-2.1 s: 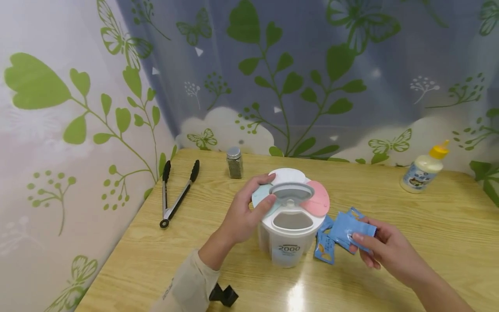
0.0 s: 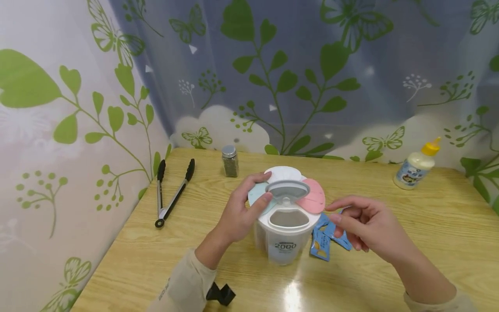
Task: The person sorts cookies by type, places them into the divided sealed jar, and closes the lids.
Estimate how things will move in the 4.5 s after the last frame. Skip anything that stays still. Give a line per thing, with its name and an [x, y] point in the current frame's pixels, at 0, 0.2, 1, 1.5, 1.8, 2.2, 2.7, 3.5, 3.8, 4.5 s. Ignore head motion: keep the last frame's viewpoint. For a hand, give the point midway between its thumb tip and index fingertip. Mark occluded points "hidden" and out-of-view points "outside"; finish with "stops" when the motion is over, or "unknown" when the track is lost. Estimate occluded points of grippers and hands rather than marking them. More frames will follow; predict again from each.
blue cookie packet: [361, 229] [361, 229] [361, 229] [361, 229] [361, 229] [362, 229] [366, 232] [362, 224] [360, 219] [345, 215]
right hand: [326, 213] [338, 215] [358, 212] [355, 219] [354, 217] [353, 219] [358, 225] [355, 216] [356, 214] [346, 208]

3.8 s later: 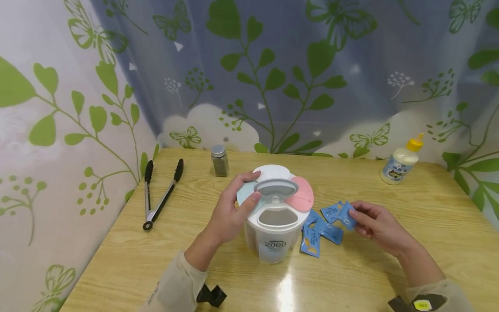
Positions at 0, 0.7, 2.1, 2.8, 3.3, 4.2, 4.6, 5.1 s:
blue cookie packet: [348, 216] [333, 212] hidden hidden hidden hidden hidden hidden
right hand: [345, 210] [334, 205] [295, 205] [329, 202] [336, 194] [333, 195] [334, 200] [331, 205]

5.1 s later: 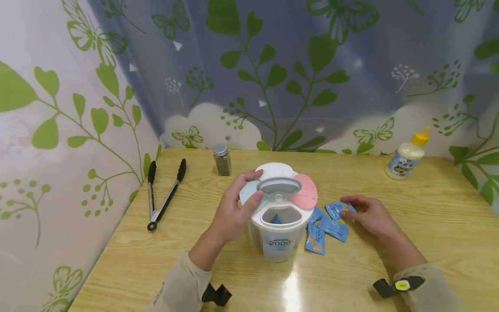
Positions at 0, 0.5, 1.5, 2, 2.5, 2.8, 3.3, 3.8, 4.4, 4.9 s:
blue cookie packet: [338, 210] [340, 210] [341, 202] [343, 203] [330, 200] [310, 200] [295, 200] hidden hidden hidden
right hand: [335, 202] [338, 202] [342, 190] [344, 190] [333, 189] [311, 192] [295, 194] [300, 196] [315, 200] [323, 214]

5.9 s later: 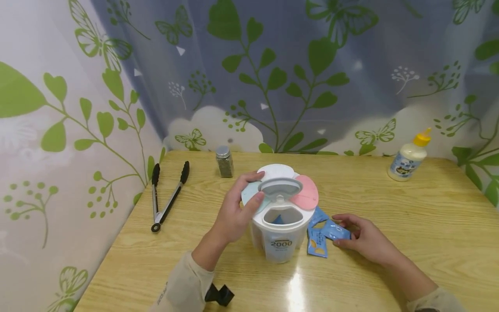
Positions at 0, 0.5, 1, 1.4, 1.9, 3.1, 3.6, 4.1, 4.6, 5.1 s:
blue cookie packet: [337, 231] [339, 224] [340, 220] [342, 217] [345, 214] [307, 202] hidden hidden hidden hidden
right hand: [328, 224] [331, 225] [334, 221] [335, 219] [337, 216] [305, 209] [296, 209] [306, 207] [322, 212] [318, 214]

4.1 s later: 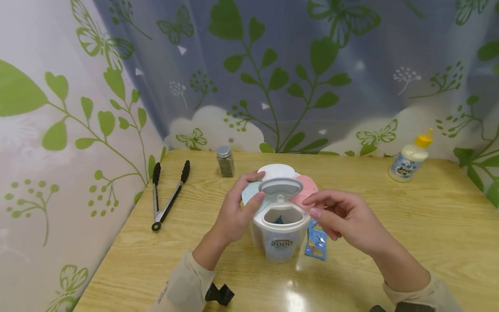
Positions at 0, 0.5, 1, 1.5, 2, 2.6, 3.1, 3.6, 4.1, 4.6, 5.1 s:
blue cookie packet: [316, 244] [316, 244] [316, 244] [316, 244] [318, 240] [317, 234] [323, 229] [331, 218] [341, 208] [327, 210] [308, 198]
right hand: [306, 208] [323, 213] [318, 214] [312, 231] [314, 234] [314, 220] [318, 214] [327, 203] [335, 194] [328, 195] [312, 186]

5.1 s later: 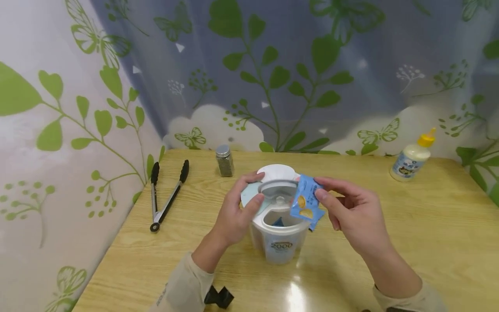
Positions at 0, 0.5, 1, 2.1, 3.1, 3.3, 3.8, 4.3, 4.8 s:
blue cookie packet: [308, 199] [294, 199] [280, 224] stops
blue cookie packet: [313, 224] [313, 224] [313, 224] [313, 224] [320, 213] [320, 214] [326, 208] [342, 193] [358, 183]
right hand: [313, 188] [305, 197] [300, 207] [315, 186] [306, 211] [308, 209] [314, 201] [335, 186] [348, 175]

